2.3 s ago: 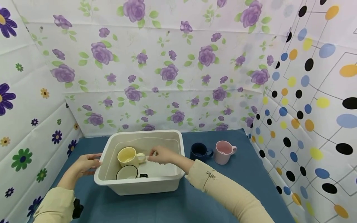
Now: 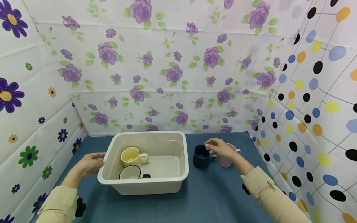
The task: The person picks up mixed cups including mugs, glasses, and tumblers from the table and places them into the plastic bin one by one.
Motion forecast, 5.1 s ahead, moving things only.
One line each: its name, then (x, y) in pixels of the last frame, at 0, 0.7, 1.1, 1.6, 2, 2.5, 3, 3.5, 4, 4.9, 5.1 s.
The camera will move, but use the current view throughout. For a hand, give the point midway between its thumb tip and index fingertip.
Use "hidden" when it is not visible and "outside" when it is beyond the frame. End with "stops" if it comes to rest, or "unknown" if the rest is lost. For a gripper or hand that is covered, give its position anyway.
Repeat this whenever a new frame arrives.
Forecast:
dark blue mug: (202, 157) (202, 157) (202, 157) (202, 157) (202, 157) (201, 156) (201, 156) (201, 156) (200, 157) (203, 148) (202, 147)
right hand: (203, 144) (203, 141) (197, 141) (197, 143) (196, 145) (194, 147) (194, 147) (193, 147) (194, 147) (198, 136) (198, 135)

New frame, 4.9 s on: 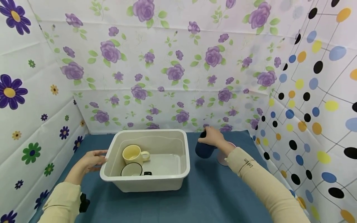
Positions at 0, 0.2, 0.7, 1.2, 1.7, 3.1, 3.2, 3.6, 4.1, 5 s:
dark blue mug: (205, 146) (205, 145) (202, 140) (191, 137) (176, 141) (161, 150) (161, 151) (161, 154) (164, 156) (163, 158)
right hand: (199, 134) (199, 133) (195, 129) (183, 126) (167, 129) (154, 138) (154, 138) (155, 140) (156, 141) (159, 143)

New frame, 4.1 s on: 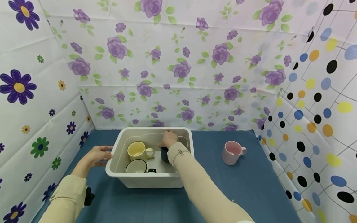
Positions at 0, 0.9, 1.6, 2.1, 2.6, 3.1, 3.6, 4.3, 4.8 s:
right hand: (161, 139) (163, 140) (167, 149) (163, 144) (163, 142) (165, 155) (174, 160) (170, 158) (172, 152)

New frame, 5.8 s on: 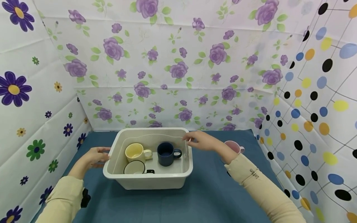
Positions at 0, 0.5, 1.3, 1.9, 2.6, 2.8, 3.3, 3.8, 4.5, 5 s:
pink mug: (231, 150) (231, 150) (231, 150) (231, 150) (231, 150) (230, 152) (229, 153) (229, 150) (222, 141) (216, 138)
right hand: (182, 142) (200, 138) (225, 137) (230, 137) (225, 141) (224, 143) (224, 143) (222, 140) (214, 130) (210, 126)

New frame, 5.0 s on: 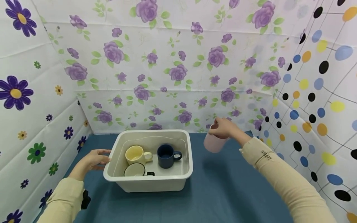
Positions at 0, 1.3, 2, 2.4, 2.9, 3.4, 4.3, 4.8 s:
pink mug: (215, 139) (183, 150) (170, 158) (169, 161) (170, 165) (169, 168) (168, 172) (167, 172)
right hand: (209, 128) (173, 138) (160, 146) (160, 149) (161, 154) (160, 158) (161, 162) (162, 162)

